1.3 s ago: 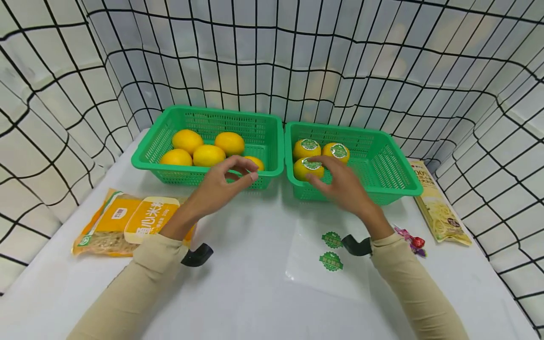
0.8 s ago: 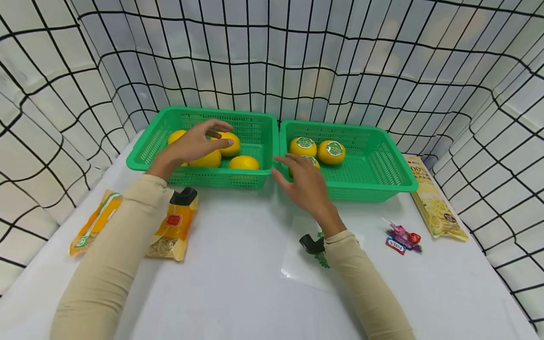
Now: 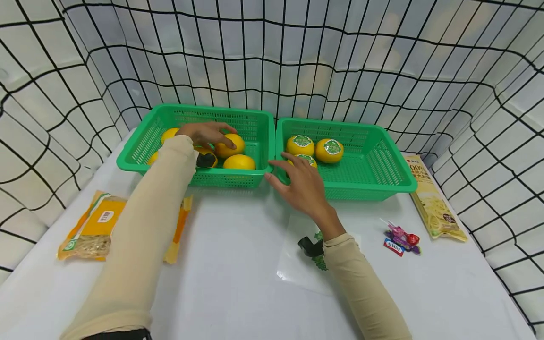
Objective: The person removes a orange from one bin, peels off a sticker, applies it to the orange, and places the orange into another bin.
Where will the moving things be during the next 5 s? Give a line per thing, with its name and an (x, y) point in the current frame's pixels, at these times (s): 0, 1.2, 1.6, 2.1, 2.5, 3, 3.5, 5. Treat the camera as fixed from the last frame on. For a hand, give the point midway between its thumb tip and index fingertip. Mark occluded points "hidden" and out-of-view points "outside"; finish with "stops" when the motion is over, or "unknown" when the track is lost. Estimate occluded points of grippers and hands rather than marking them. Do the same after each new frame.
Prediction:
yellow-orange citrus fruit: (230, 145) (264, 239) (267, 233) stops
round green sticker: (320, 236) (320, 236) (320, 236) (324, 234) (323, 234) (313, 226) (271, 232) (268, 231)
left hand: (227, 141) (258, 237) (254, 230) stops
right hand: (258, 169) (265, 170) (300, 214) (316, 237) (315, 236) (304, 225) (264, 227) (263, 232)

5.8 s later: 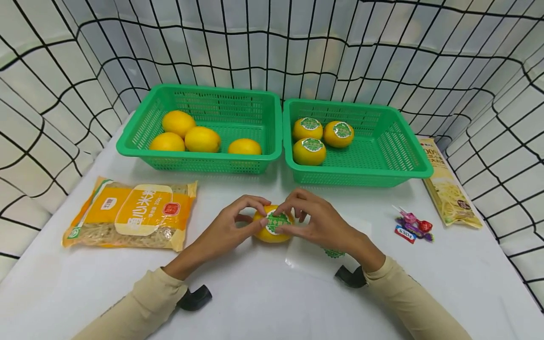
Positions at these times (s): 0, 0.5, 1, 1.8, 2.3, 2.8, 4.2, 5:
yellow-orange citrus fruit: (273, 225) (273, 225) (333, 165) (343, 154) (342, 154) (347, 156) stops
yellow-orange citrus fruit: (245, 148) (245, 148) (245, 148) (245, 148) (245, 148) (245, 148) (270, 226) (275, 228)
round green sticker: (277, 222) (278, 222) (343, 164) (340, 145) (341, 146) (354, 152) stops
left hand: (256, 219) (252, 217) (277, 182) (288, 174) (266, 146) (245, 141) (271, 224) (268, 224)
right hand: (267, 224) (255, 222) (316, 167) (324, 149) (325, 151) (330, 147) (319, 173) (322, 248)

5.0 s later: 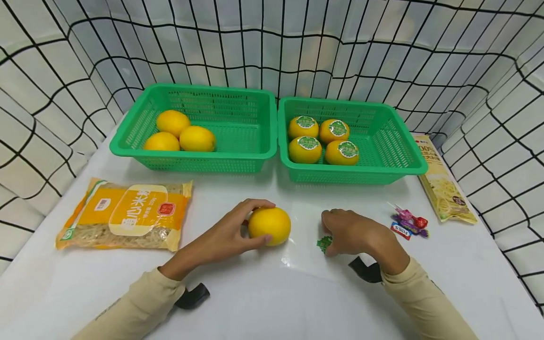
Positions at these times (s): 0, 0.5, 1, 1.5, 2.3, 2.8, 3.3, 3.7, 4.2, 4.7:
yellow-orange citrus fruit: (269, 227) (269, 225) (271, 224) (272, 225) (270, 221) (270, 221) (271, 223) (270, 225) (284, 225) hidden
round green sticker: (326, 245) (326, 241) (277, 227) (274, 225) (269, 216) (272, 216) (273, 219) (273, 220) (289, 224) hidden
left hand: (262, 222) (262, 223) (259, 221) (257, 220) (256, 215) (252, 212) (252, 214) (252, 216) (252, 211) (279, 173)
right hand: (317, 246) (314, 242) (267, 226) (262, 217) (266, 221) (273, 219) (260, 218) (258, 219) (276, 221) unknown

